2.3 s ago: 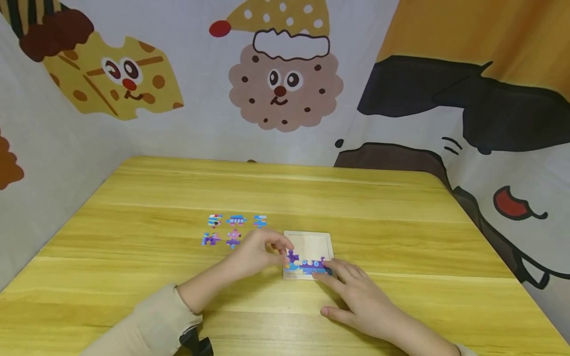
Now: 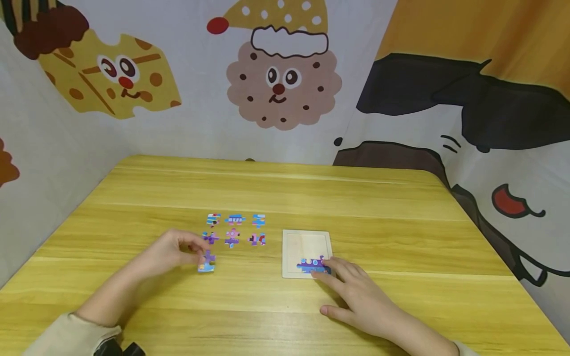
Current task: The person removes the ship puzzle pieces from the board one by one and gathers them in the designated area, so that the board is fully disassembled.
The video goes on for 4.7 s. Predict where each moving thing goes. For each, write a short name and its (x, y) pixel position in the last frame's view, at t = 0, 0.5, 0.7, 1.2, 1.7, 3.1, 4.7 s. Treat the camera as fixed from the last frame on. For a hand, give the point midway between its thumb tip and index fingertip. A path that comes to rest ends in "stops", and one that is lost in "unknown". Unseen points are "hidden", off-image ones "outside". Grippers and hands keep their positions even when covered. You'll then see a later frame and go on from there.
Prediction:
left hand: (205, 258) (204, 258) (204, 258) (204, 260) (205, 258) (269, 259) (307, 269)

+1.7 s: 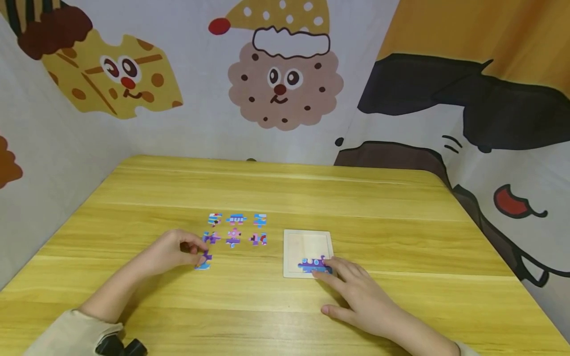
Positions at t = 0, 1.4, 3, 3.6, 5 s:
left hand: (207, 258) (271, 259) (308, 269) (308, 270) (299, 258)

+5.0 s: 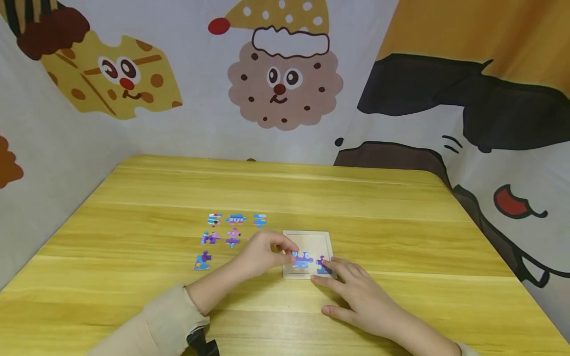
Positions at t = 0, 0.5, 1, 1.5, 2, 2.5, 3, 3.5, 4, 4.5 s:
blue and purple edge puzzle piece with portholes: (302, 261) (276, 262) (255, 261) (236, 259) (230, 260) stops
left hand: (298, 259) (272, 258) (251, 259) (232, 257) (227, 258) (226, 259) (228, 262) (229, 262) (241, 263) (263, 262)

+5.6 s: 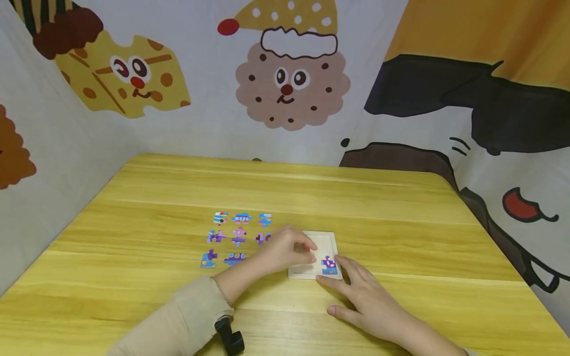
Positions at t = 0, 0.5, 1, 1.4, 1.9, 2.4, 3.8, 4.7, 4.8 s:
blue and purple corner puzzle piece with life ring: (329, 265) (329, 265) (329, 265) (329, 265) (330, 265) (329, 264) (291, 258) (267, 262) (266, 262)
left hand: (318, 258) (328, 262) (331, 266) (331, 267) (330, 265) (330, 259) (293, 253) (270, 257) (269, 257)

